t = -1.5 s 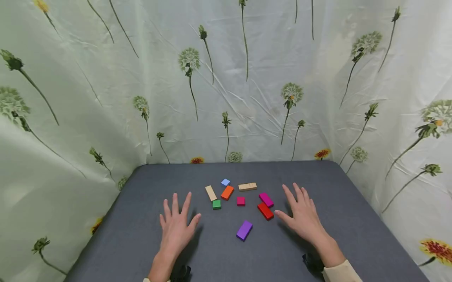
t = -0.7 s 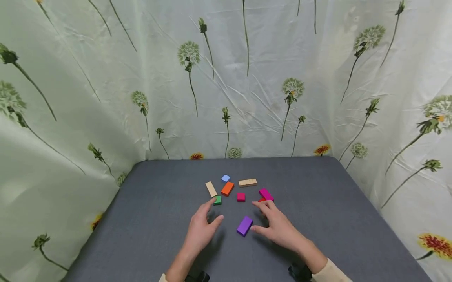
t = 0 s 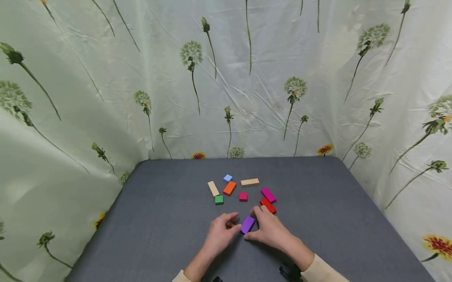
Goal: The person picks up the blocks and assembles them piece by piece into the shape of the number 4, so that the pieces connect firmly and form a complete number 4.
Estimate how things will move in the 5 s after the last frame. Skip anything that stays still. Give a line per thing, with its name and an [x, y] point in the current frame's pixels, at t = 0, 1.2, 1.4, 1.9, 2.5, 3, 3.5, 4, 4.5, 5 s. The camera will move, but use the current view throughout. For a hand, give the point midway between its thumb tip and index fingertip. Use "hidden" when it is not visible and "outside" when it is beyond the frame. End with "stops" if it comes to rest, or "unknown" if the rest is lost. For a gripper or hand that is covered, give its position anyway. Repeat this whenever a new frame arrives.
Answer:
red rectangular block: [268, 206] [268, 206] [268, 206] [268, 206] [268, 206] [267, 205] [266, 207] [265, 207] [261, 207] [256, 207]
right hand: [245, 229] [243, 226] [244, 225] [245, 222] [256, 204] [263, 208] [262, 209] [263, 211] [259, 210] [254, 210]

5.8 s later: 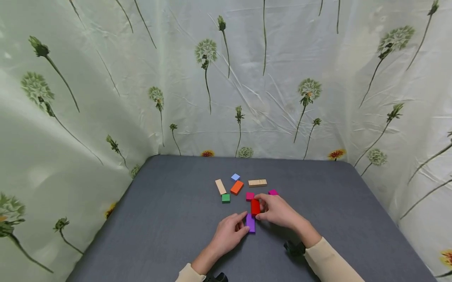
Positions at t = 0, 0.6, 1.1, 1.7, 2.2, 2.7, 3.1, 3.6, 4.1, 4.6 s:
right hand: [253, 209] [249, 209] [249, 208] [249, 209] [248, 206] [247, 209] [246, 211] [247, 210] [247, 209] [250, 199]

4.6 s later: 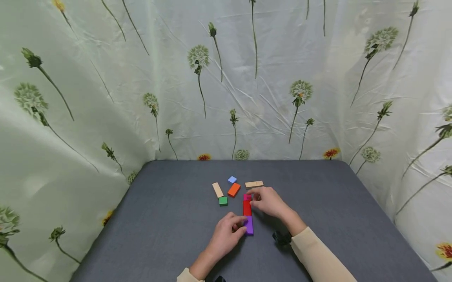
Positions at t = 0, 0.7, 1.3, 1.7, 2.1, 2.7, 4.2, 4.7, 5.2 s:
right hand: [247, 200] [246, 198] [245, 198] [245, 199] [245, 198] [246, 195] [266, 198] stops

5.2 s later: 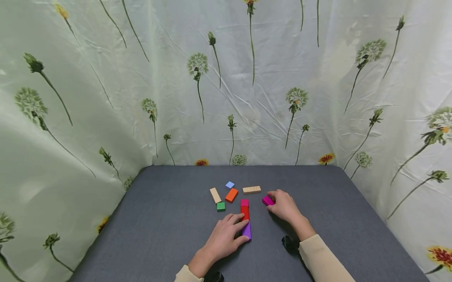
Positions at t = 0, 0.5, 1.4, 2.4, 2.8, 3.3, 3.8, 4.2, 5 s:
magenta rectangular block: [269, 201] [267, 201] [263, 202] [257, 204] stops
right hand: [266, 202] [265, 201] [259, 203] [254, 205] [253, 205] [253, 205] [253, 204] [253, 205] [256, 192]

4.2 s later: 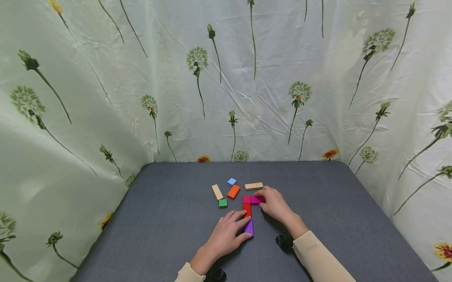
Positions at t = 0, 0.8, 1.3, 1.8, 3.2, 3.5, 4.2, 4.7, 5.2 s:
right hand: [255, 202] [258, 189] [257, 184] [257, 186] [258, 190] [258, 190] [261, 185] [259, 179] [254, 176]

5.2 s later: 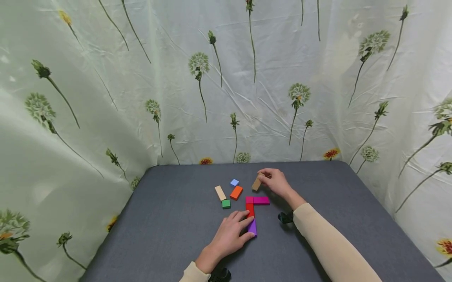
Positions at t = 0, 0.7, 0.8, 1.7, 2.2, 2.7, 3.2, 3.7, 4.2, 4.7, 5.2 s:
plain wooden rectangular block: [257, 183] [252, 185] [252, 186] [248, 188] stops
right hand: [256, 176] [250, 177] [248, 178] [244, 181] [244, 185] [244, 185] [245, 185] [244, 185] [245, 185] [248, 185] [255, 194]

